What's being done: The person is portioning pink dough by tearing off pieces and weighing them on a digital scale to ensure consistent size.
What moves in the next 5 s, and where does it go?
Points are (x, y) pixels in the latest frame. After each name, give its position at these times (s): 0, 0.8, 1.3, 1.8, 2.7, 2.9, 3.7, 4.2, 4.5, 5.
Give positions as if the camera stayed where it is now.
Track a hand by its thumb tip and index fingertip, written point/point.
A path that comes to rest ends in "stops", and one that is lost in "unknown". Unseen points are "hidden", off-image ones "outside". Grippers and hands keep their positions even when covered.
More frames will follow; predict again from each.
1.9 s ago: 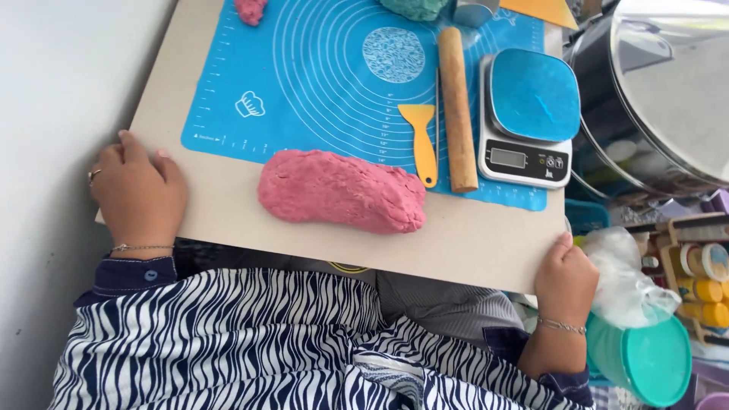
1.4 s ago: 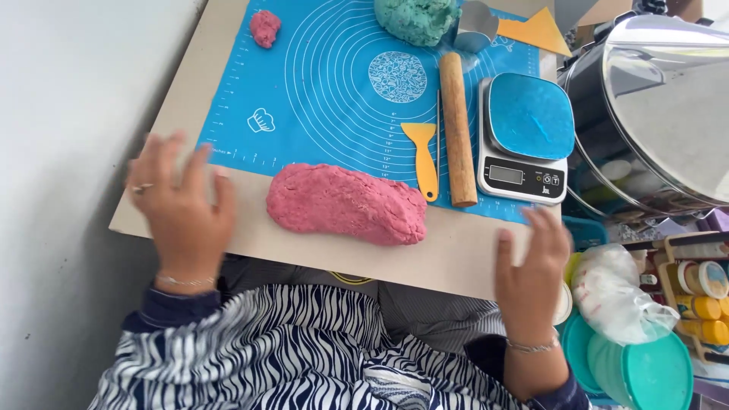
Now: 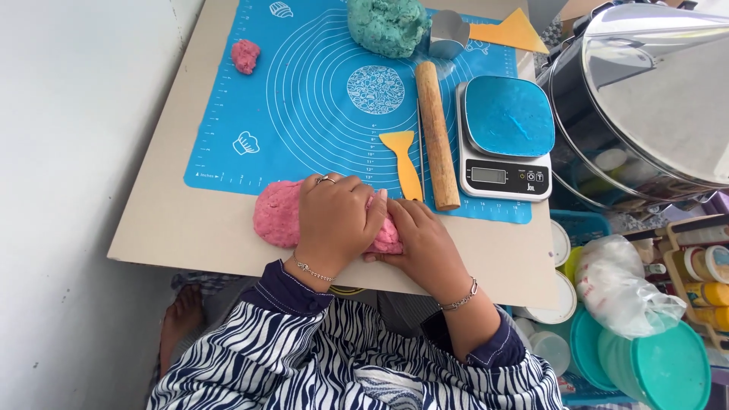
left hand: (383, 198)/(370, 199) (379, 202)/(370, 196) (383, 205)/(374, 196) (387, 209)/(375, 197) (382, 197)/(382, 185) (409, 231)/(406, 199) (402, 208)/(389, 199) (401, 209)/(389, 202) (401, 207)/(387, 208) (405, 205)/(388, 212)
right hand: (371, 258)/(380, 203) (374, 258)/(381, 201) (376, 259)/(390, 210) (375, 260)/(391, 211) (383, 254)/(391, 205) (394, 245)/(398, 215) (425, 257)/(421, 241) (399, 259)/(408, 219) (416, 251)/(409, 228) (435, 252)/(422, 239)

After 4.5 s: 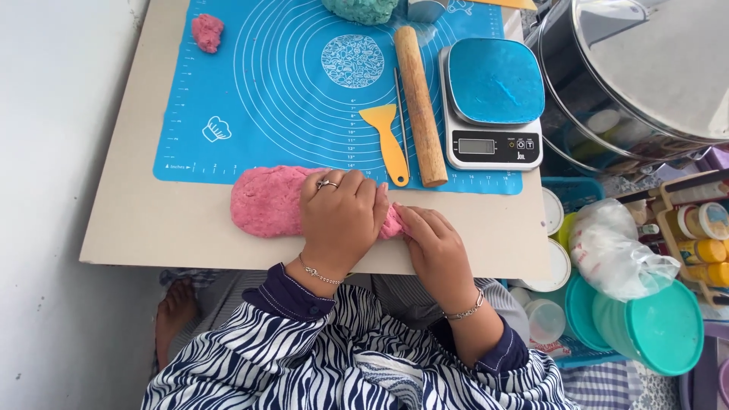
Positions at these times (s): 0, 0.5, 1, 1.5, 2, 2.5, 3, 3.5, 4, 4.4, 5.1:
small pink dough piece: hidden hidden hidden (518, 210) (508, 94) (502, 95) stops
left hand: (384, 187)/(370, 189) (387, 185)/(371, 193) (387, 186)/(369, 193) (388, 196)/(368, 192) (403, 187)/(396, 164) (424, 178)/(424, 163) (404, 199)/(393, 193) (400, 198)/(389, 195) (397, 202)/(393, 195) (389, 209)/(369, 178) (386, 195)/(368, 176)
right hand: (404, 230)/(394, 207) (423, 230)/(409, 219) (476, 237)/(458, 234) (519, 221)/(535, 184) (526, 84)/(524, 70) (531, 92)/(536, 75) (403, 227)/(402, 200) (401, 229)/(397, 202) (401, 230)/(398, 210) (385, 234)/(385, 195) (412, 235)/(403, 221)

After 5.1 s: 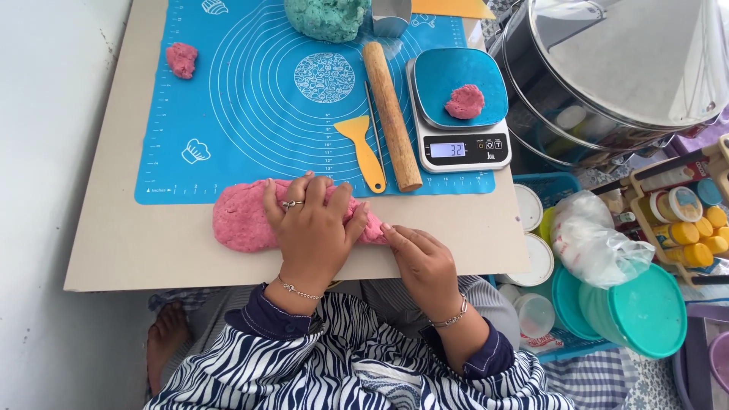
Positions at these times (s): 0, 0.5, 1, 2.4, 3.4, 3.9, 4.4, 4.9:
left hand: (363, 202)/(345, 186) (363, 201)/(344, 186) (362, 203)/(345, 186) (383, 199)/(376, 183) (382, 207)/(371, 198) (381, 205)/(370, 197) (352, 209)/(355, 196) (382, 225)/(375, 207)
right hand: (393, 240)/(383, 226) (394, 248)/(388, 222) (389, 235)/(380, 221) (478, 82)/(502, 66) (531, 117)/(524, 123) (516, 111)/(507, 112) (447, 176)/(440, 174) (390, 231)/(387, 221)

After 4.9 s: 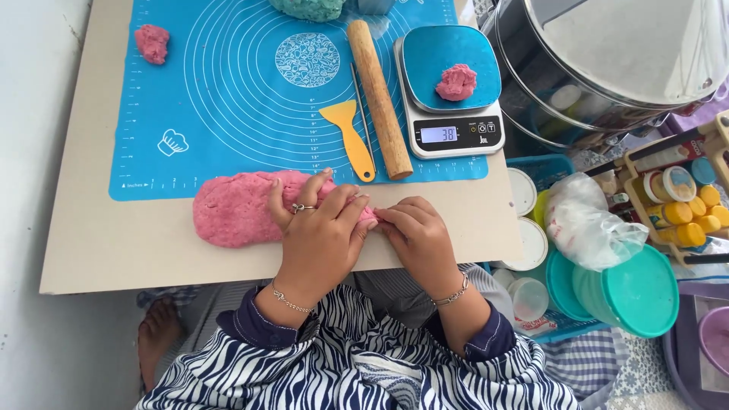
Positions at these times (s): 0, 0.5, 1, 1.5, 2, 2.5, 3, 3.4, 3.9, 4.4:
left hand: (372, 216)/(365, 197) (374, 216)/(364, 198) (359, 217)/(364, 199) (367, 194)/(370, 182) (368, 196)/(370, 186) (368, 195)/(369, 189) (368, 196)/(368, 192) (365, 199)/(367, 193) (368, 198)/(365, 196) (374, 202)/(366, 195)
right hand: (381, 221)/(378, 211) (397, 236)/(398, 234) (502, 187)/(493, 179) (485, 116)/(462, 86) (467, 124)/(460, 81) (517, 103)/(521, 97) (535, 111)/(532, 122) (515, 114)/(509, 124) (378, 231)/(377, 214) (385, 223)/(382, 217)

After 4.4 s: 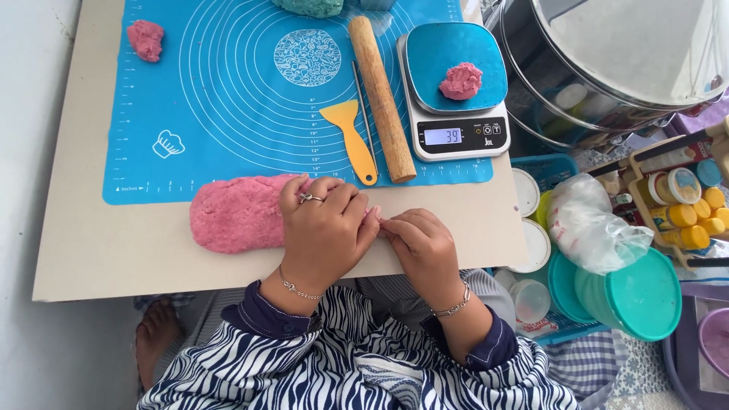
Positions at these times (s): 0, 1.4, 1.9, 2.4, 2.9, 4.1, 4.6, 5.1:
left hand: (374, 208)/(365, 200) (372, 211)/(363, 202) (331, 209)/(348, 182) (339, 209)/(342, 202) (335, 210)/(336, 209) (348, 195)/(353, 188) (345, 198)/(350, 191) (356, 192)/(359, 190)
right hand: (385, 227)/(382, 222) (426, 237)/(424, 234) (408, 203)/(404, 198) (353, 212)/(347, 211) (398, 216)/(395, 217) (486, 89)/(463, 80) (478, 108)/(472, 66) (528, 90)/(517, 102)

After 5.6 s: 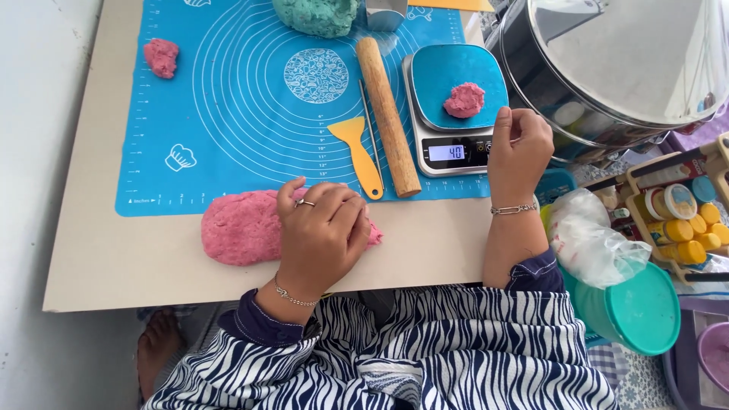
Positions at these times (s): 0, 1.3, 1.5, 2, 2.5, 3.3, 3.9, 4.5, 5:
small pink dough piece: (465, 100) (498, 90) (435, 79) (338, 146) (265, 129) (151, 98) (156, 94) (121, 102) (121, 102)
left hand: (364, 211)/(365, 203) (335, 207)/(336, 200) (310, 200)/(322, 188) (313, 137)/(315, 107) (257, 123)/(277, 86) (158, 89)/(132, 78) (140, 83)/(142, 88) (292, 214)/(290, 172) (325, 204)/(314, 177)
right hand: (511, 106)/(504, 119) (496, 77)/(498, 62) (450, 64)/(442, 46) (331, 152)/(330, 121) (259, 161)/(251, 98) (316, 135)/(301, 116) (317, 137)/(309, 124) (341, 262)/(343, 195) (371, 221)/(346, 211)

